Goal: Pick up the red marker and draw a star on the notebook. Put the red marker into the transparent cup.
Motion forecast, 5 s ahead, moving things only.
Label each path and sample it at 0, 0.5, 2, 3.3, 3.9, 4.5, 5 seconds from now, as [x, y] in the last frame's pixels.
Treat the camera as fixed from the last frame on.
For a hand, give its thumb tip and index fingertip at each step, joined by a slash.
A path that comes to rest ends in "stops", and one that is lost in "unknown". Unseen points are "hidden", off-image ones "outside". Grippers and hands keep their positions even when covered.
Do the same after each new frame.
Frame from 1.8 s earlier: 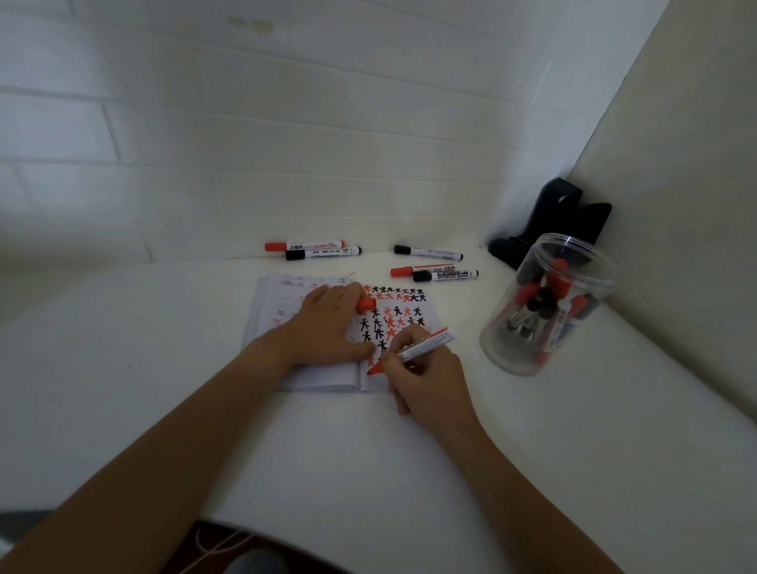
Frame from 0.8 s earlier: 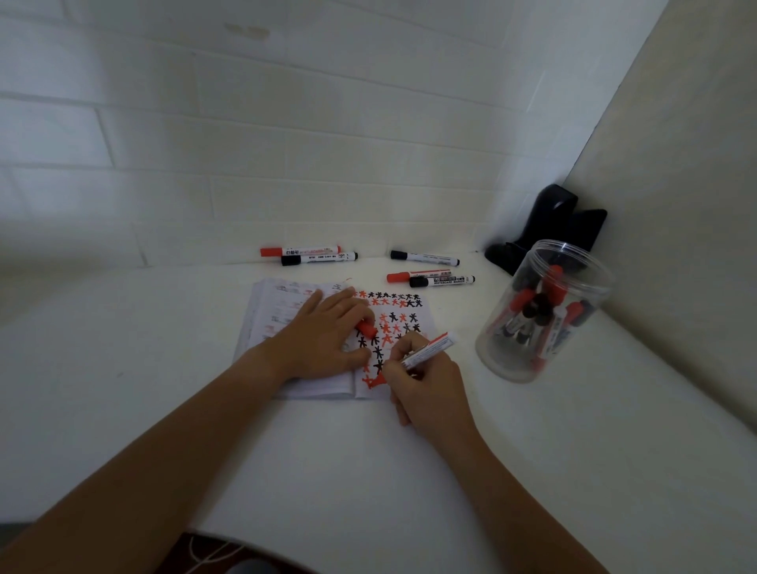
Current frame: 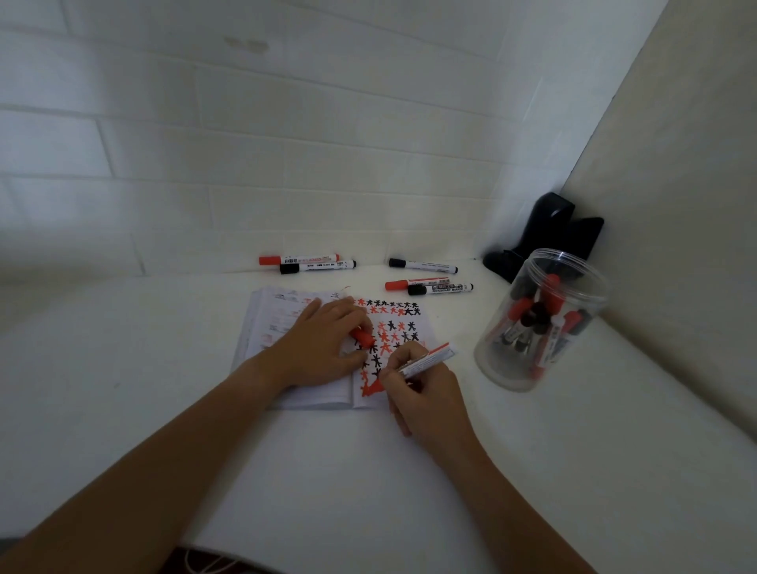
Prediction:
red marker: [410, 369] [428, 357] [426, 377] [588, 265] hidden hidden hidden
red marker: [416, 283] [416, 283] [416, 283] [416, 283] [416, 283] [416, 283] [399, 281]
left hand: [367, 352]/[370, 332] [372, 334]/[378, 331] [365, 335]/[374, 339] [372, 354]/[385, 340] [375, 344]/[383, 335] [399, 285]/[396, 262] [381, 278]/[379, 280]
right hand: [387, 368]/[390, 377] [414, 341]/[402, 338] [370, 361]/[400, 374] [597, 250]/[590, 231] [540, 280]/[552, 272] [416, 338]/[410, 333] [418, 336]/[410, 328]

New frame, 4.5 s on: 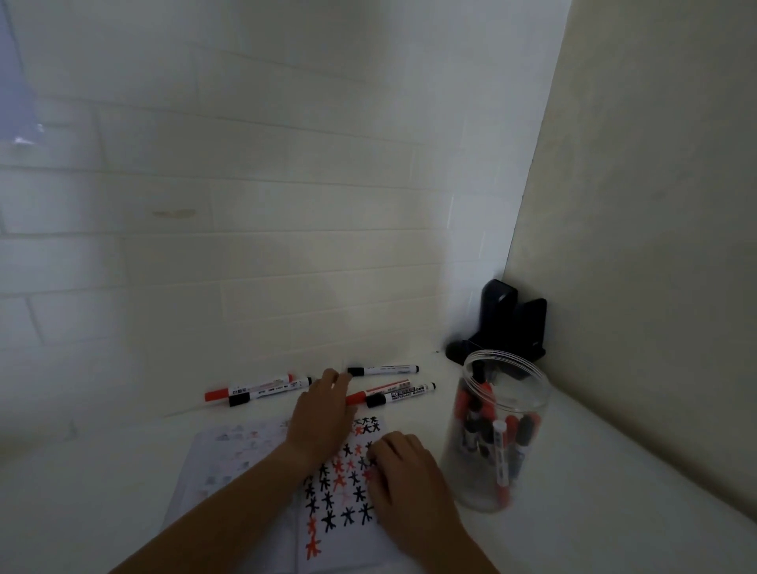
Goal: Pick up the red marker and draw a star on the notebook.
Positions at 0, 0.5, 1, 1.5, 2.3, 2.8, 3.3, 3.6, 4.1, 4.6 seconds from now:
red marker: [377, 392] [354, 394] [348, 481] [347, 486] [347, 484] [353, 482] [394, 448] [401, 453] [381, 487] [377, 488]
left hand: [354, 400]/[350, 374] [332, 397]/[331, 398] [333, 478]/[336, 480] [321, 508]/[326, 499] [324, 502]/[334, 492] [329, 470]/[334, 471] [327, 474]/[320, 417] [330, 475]/[326, 420] [332, 469]/[326, 413] [331, 470]/[326, 412]
right hand: [371, 465]/[365, 458] [372, 462]/[365, 452] [347, 487]/[346, 479] [334, 495]/[337, 473] [334, 483]/[349, 476] [331, 481]/[353, 472] [391, 464]/[368, 427] [371, 452]/[367, 460] [344, 494]/[348, 506] [345, 497]/[348, 515]

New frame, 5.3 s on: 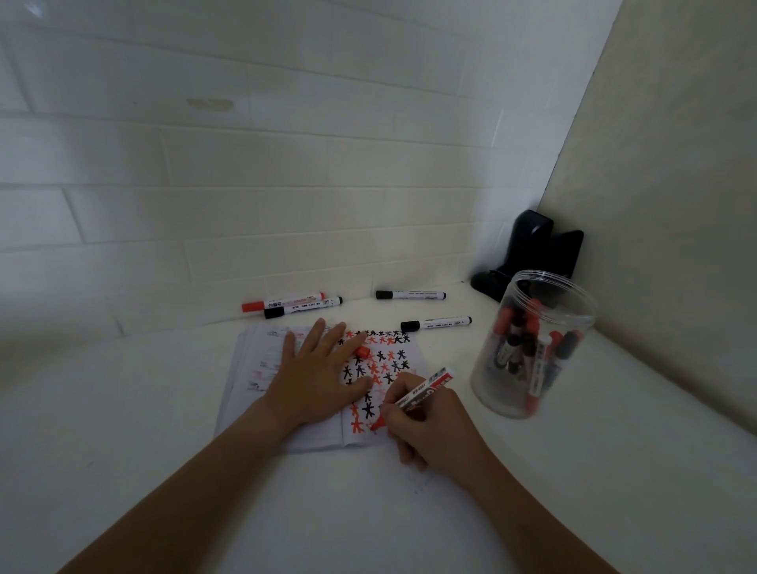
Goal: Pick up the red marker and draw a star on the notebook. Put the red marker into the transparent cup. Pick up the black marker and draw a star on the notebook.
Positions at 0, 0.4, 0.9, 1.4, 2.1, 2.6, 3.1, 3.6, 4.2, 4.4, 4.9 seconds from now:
red marker: [414, 398] [415, 395] [418, 395] [431, 381] [397, 390] [433, 401] [438, 400] [442, 328] [541, 305] hidden hidden
left hand: [370, 377]/[361, 327] [370, 377]/[362, 328] [363, 368]/[365, 351] [379, 384]/[379, 373] [381, 378]/[377, 381] [358, 377]/[377, 363] [362, 374]/[379, 361] [364, 379]/[379, 353] [367, 383]/[383, 359] [369, 385]/[382, 360] [378, 371]/[380, 352]
right hand: [387, 405]/[389, 414] [386, 398]/[388, 411] [389, 396]/[393, 408] [399, 378]/[402, 377] [382, 391]/[384, 383] [369, 383]/[407, 408] [380, 376]/[404, 393] [433, 326]/[437, 310] [525, 284]/[539, 294] [529, 297]/[545, 273] [414, 387]/[411, 382]

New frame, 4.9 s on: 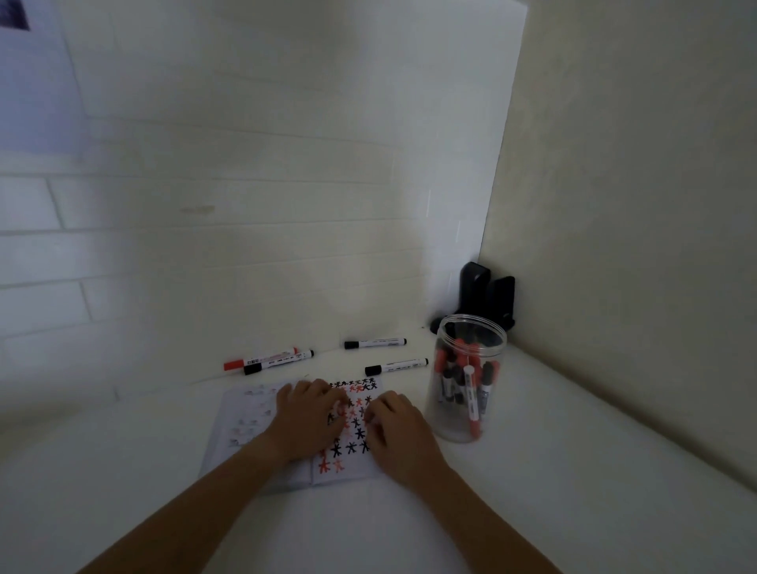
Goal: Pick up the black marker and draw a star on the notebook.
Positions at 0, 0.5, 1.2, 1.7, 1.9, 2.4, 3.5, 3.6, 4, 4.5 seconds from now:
black marker: [396, 366] [398, 364] [364, 411] [356, 416] [363, 408] [367, 409] [381, 410] stops
left hand: [342, 411]/[345, 395] [374, 370]/[373, 357] [360, 406]/[361, 410] [346, 415]/[350, 418] [339, 396]/[343, 402] [338, 417]/[338, 383] stops
right hand: [371, 421]/[369, 417] [375, 420]/[369, 414] [368, 436]/[366, 418] [354, 431]/[354, 419] [361, 409]/[359, 390] [391, 397]/[375, 378] [359, 432]/[363, 441] [359, 430]/[361, 440] [358, 434]/[363, 445] [360, 426]/[364, 438]

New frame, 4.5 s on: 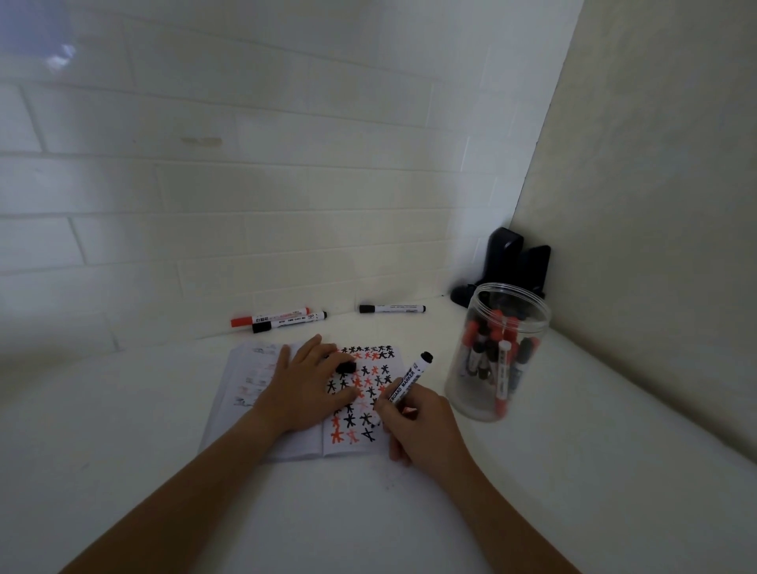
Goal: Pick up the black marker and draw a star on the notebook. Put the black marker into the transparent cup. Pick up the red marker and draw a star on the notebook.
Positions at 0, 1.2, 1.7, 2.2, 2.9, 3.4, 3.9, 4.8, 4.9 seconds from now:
black marker: [406, 383] [419, 377] [390, 386] [383, 388] [418, 413] [409, 397] [477, 286] hidden hidden
left hand: [356, 385]/[352, 353] [358, 385]/[369, 374] [358, 384]/[367, 376] [355, 383]/[364, 369] [356, 390]/[369, 379] [356, 389]/[369, 379] [365, 406]/[379, 378] [337, 371]/[339, 352] [315, 358]/[313, 339]
right hand: [378, 398]/[382, 410] [387, 379]/[395, 380] [407, 375]/[403, 377] [381, 394]/[383, 381] [361, 393]/[398, 418] [379, 385]/[384, 382] [479, 273]/[500, 235] [374, 383]/[369, 375] [369, 392]/[365, 387]

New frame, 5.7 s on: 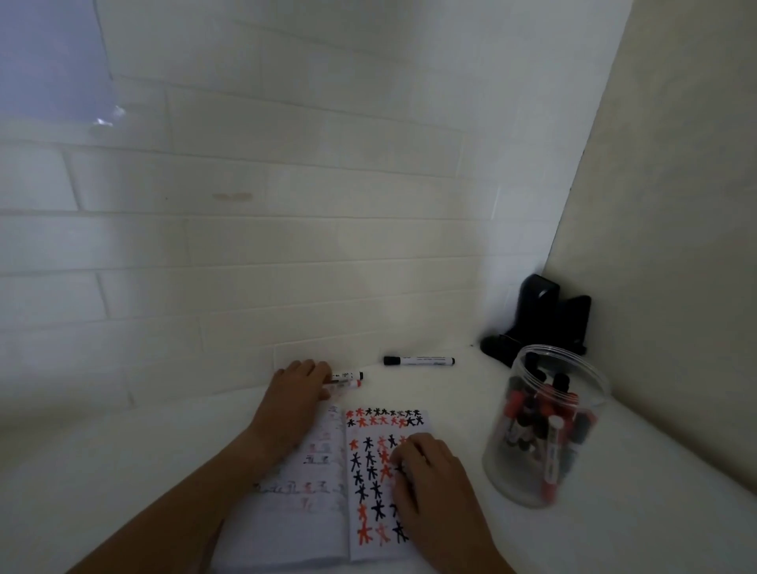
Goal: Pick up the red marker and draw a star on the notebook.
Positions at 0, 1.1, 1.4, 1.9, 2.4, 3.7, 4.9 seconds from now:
red marker: [331, 386] [389, 459] [388, 468] [438, 460] [458, 438] [461, 497] [458, 501]
left hand: [325, 386]/[330, 376] [387, 451]/[382, 466] [383, 457]/[379, 472] [372, 447]/[379, 426] [376, 458]/[381, 425] [376, 457]/[381, 428] [365, 449]/[381, 428]
right hand: [396, 471]/[390, 460] [384, 473]/[387, 463] [385, 477]/[387, 467] [435, 462]/[420, 411] [430, 431]/[418, 449] [429, 499]/[435, 515] [425, 509]/[435, 526]

